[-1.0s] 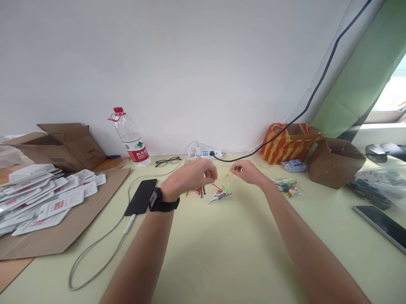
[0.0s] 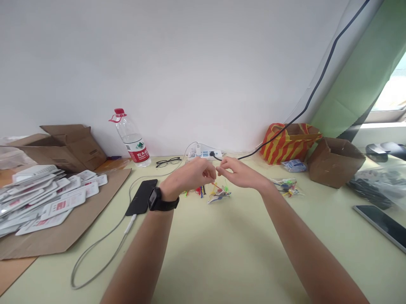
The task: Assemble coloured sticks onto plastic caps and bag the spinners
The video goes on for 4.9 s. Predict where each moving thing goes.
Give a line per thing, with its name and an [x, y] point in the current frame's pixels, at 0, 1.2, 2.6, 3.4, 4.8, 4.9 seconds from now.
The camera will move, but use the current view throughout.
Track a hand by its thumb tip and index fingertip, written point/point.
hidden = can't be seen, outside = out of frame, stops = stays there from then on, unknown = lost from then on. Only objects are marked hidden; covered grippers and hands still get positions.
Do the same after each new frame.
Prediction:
clear plastic bag of spinners: [219, 193] [222, 216] [225, 228] stops
left hand: [212, 180]/[214, 184] [228, 197]/[227, 199] [224, 201]/[224, 205] [222, 200]/[222, 201] [218, 199]/[217, 196] [219, 201]/[218, 196]
right hand: [217, 169]/[221, 179] [228, 194]/[228, 192] [224, 200]/[225, 198] [224, 200]/[225, 200] [234, 191]/[226, 188] [230, 192]/[225, 198]

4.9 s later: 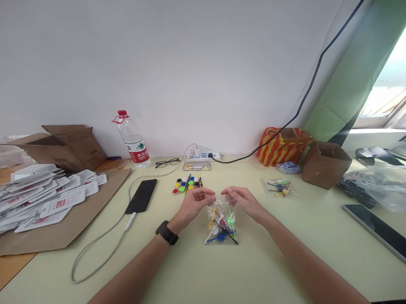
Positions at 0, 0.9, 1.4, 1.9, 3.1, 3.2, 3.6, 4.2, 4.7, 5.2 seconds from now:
clear plastic bag of spinners: [221, 223] [221, 227] [220, 222] [219, 219] [218, 217] [218, 217] [219, 223] [222, 226] [223, 222] [240, 211]
left hand: [216, 199]/[215, 195] [216, 201]/[217, 201] [215, 199]/[215, 199] [211, 195]/[213, 195] [212, 197]/[213, 197] [211, 197]/[213, 198] [219, 203]/[217, 200] [218, 205]/[218, 208] [217, 203]/[217, 205] [219, 200]/[211, 208]
right hand: [227, 190]/[223, 197] [224, 197]/[228, 208] [225, 197]/[223, 199] [229, 197]/[222, 196] [228, 196]/[221, 195] [228, 197]/[221, 197] [220, 202]/[221, 206] [225, 205]/[231, 208] [227, 203]/[230, 207] [241, 189]/[246, 192]

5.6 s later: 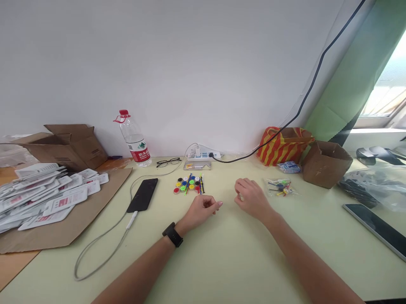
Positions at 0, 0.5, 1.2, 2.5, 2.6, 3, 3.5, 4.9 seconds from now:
clear plastic bag of spinners: [271, 202] [297, 196] stops
bunch of coloured caps and sticks: [195, 186] [195, 186] [197, 180] [222, 205] [221, 205] [220, 207] [222, 207] [215, 196]
red plastic cap: [197, 189] [197, 189] hidden [208, 203] [208, 203] [210, 204] [210, 202] hidden
red plastic stick: hidden hidden hidden hidden hidden [225, 210] [224, 206] [219, 220]
left hand: [223, 205]/[216, 214] [222, 204]/[215, 214] [212, 193]/[208, 178] [216, 209]/[219, 196] [216, 209]/[220, 196] [218, 210]/[223, 191] [216, 207]/[219, 204] [217, 210]/[221, 200]
right hand: [242, 196]/[239, 197] [269, 190]/[262, 187] [244, 192]/[235, 184] [230, 203]/[223, 195] [231, 204]/[221, 195] [231, 203]/[219, 196] [232, 199]/[225, 198] [225, 218]/[221, 220]

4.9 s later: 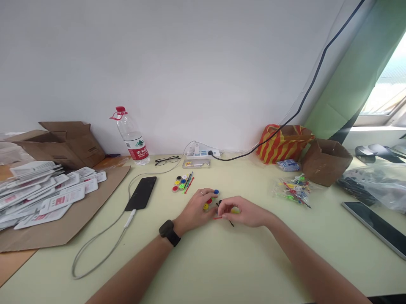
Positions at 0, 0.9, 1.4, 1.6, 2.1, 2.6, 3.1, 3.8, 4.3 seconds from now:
red plastic cap: hidden [221, 209] [216, 208] [214, 208] [214, 201] [213, 200] [214, 202] [214, 196] [215, 198]
red plastic stick: [218, 218] [227, 189] [225, 188] [225, 191] [219, 201] [219, 200] [220, 201] [217, 200] [217, 202]
left hand: [217, 208]/[220, 198] [227, 216]/[226, 213] [214, 221]/[201, 224] [219, 210]/[212, 212] [222, 206]/[220, 200] [219, 203]/[219, 198] [219, 206]/[220, 206] [216, 199]/[216, 195] [216, 200]/[217, 197]
right hand: [224, 216]/[220, 219] [232, 190]/[227, 191] [230, 191]/[222, 192] [227, 192]/[221, 192] [222, 201]/[216, 195] [223, 202]/[217, 198] [223, 203]/[216, 200] [230, 191]/[223, 184] [226, 198]/[226, 177]

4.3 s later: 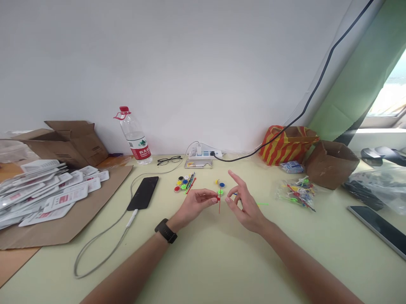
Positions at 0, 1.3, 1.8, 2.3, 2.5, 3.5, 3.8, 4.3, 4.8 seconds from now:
right hand: [228, 199]/[229, 178] [228, 195]/[230, 190] [234, 188]/[232, 188] [225, 202]/[226, 193] [225, 202]/[226, 193] [231, 191]/[226, 187] [226, 200]/[225, 187] [226, 203]/[223, 188] [230, 198]/[229, 177]

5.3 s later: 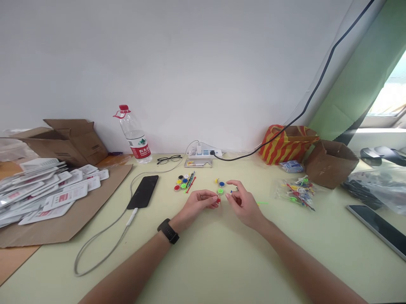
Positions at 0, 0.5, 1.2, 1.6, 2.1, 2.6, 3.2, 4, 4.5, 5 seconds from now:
right hand: [228, 196]/[226, 187] [227, 202]/[222, 189] [230, 197]/[232, 176] [228, 197]/[227, 186] [226, 201]/[224, 188] [229, 195]/[226, 180] [226, 202]/[224, 188] [230, 194]/[228, 177] [224, 204]/[223, 188] [230, 190]/[231, 178]

